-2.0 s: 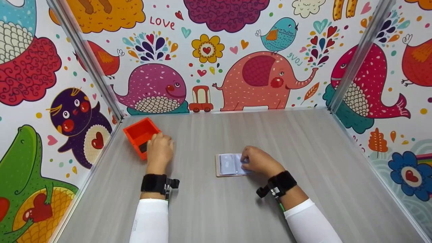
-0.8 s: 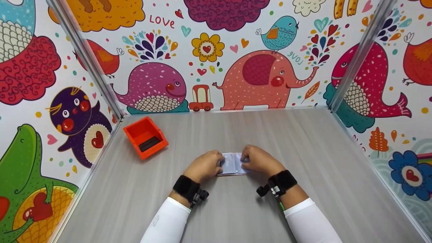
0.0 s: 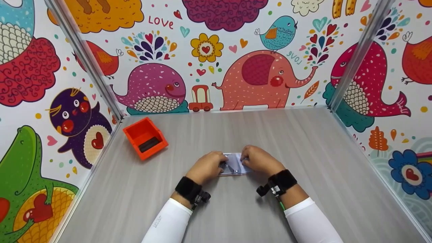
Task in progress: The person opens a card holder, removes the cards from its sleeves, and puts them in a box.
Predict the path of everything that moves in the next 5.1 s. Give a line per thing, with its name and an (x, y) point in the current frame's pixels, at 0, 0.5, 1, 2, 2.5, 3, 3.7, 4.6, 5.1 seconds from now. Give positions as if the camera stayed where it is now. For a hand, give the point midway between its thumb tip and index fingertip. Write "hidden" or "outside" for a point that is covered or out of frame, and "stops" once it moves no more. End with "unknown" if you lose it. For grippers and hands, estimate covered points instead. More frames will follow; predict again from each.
right hand: (242, 165) (233, 163) (236, 165) (246, 157) (239, 163) (237, 164) (236, 163) (234, 160) (232, 159)

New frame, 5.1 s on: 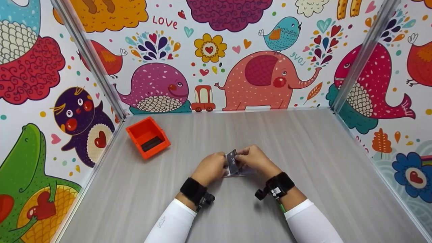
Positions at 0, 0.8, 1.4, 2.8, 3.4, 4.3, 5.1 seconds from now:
black VIP card: (233, 161) (237, 157) (239, 148) (232, 147) (225, 144) (171, 130) (157, 141)
left hand: (225, 173) (226, 175) (226, 167) (228, 151) (220, 147) (170, 135) (152, 144)
right hand: (235, 160) (241, 160) (242, 151) (234, 153) (237, 155) (246, 167) (245, 167)

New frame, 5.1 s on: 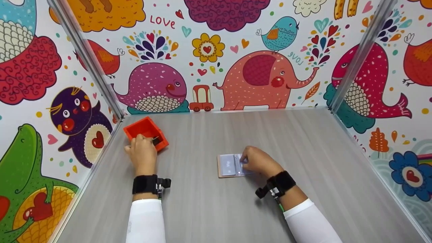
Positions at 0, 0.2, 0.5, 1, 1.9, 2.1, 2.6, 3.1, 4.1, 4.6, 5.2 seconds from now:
left hand: (150, 144) (152, 146) (151, 149) (153, 151) (184, 145) (197, 151) (216, 162) (221, 171) (225, 170) stops

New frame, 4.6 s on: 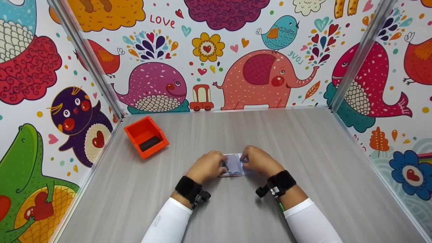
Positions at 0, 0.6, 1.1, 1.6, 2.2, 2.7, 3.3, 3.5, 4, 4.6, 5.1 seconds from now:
right hand: (244, 167) (241, 162) (231, 169) (233, 158) (245, 155) (244, 160) (239, 163) (239, 162) (236, 161) stops

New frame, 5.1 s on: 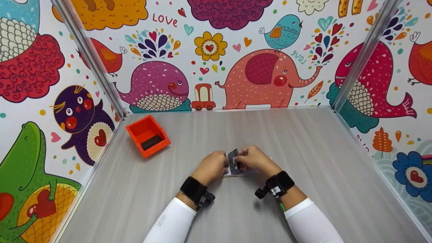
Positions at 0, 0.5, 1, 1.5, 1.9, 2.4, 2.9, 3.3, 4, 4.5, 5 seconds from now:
black VIP card: (234, 161) (241, 152) (238, 146) (234, 147) (234, 147) (233, 147) (224, 141) (208, 133) (183, 129) (166, 131) (160, 138)
left hand: (225, 173) (227, 173) (227, 163) (224, 148) (227, 147) (230, 148) (220, 143) (205, 137) (178, 134) (160, 136) (155, 143)
right hand: (236, 163) (244, 155) (241, 151) (239, 150) (237, 151) (235, 152) (234, 153) (238, 158) (245, 166) stops

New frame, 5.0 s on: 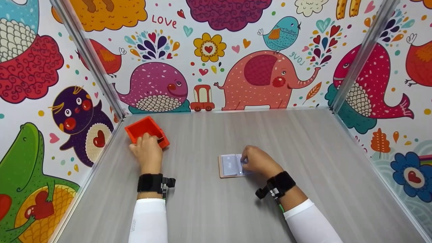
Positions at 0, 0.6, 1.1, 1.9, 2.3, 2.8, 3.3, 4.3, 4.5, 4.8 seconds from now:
black VIP card: (159, 139) (155, 140) (154, 140) (150, 143) stops
left hand: (154, 144) (156, 148) (158, 150) (205, 153) (221, 162) (225, 170) stops
right hand: (244, 167) (244, 167) (244, 167) (244, 168) (245, 167) (245, 167) (245, 167) (244, 167) (241, 164) (231, 167)

